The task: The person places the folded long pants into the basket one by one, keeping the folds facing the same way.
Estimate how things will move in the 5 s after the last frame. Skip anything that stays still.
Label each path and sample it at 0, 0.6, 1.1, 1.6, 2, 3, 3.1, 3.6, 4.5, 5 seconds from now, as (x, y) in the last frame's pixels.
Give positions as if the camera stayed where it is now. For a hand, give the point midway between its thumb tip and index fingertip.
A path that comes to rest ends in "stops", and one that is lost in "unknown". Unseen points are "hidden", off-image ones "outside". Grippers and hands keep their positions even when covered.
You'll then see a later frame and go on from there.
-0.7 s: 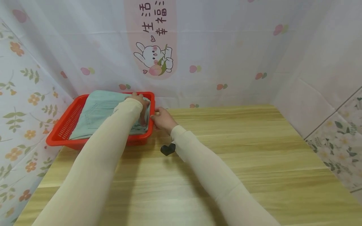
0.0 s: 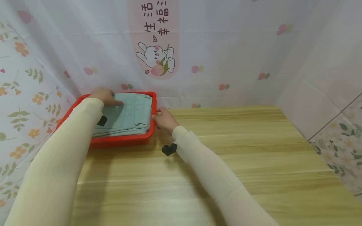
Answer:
left hand: (121, 100) (122, 103) (121, 103) (143, 99) (149, 103) (109, 104) (110, 105) (113, 106) (99, 101) unknown

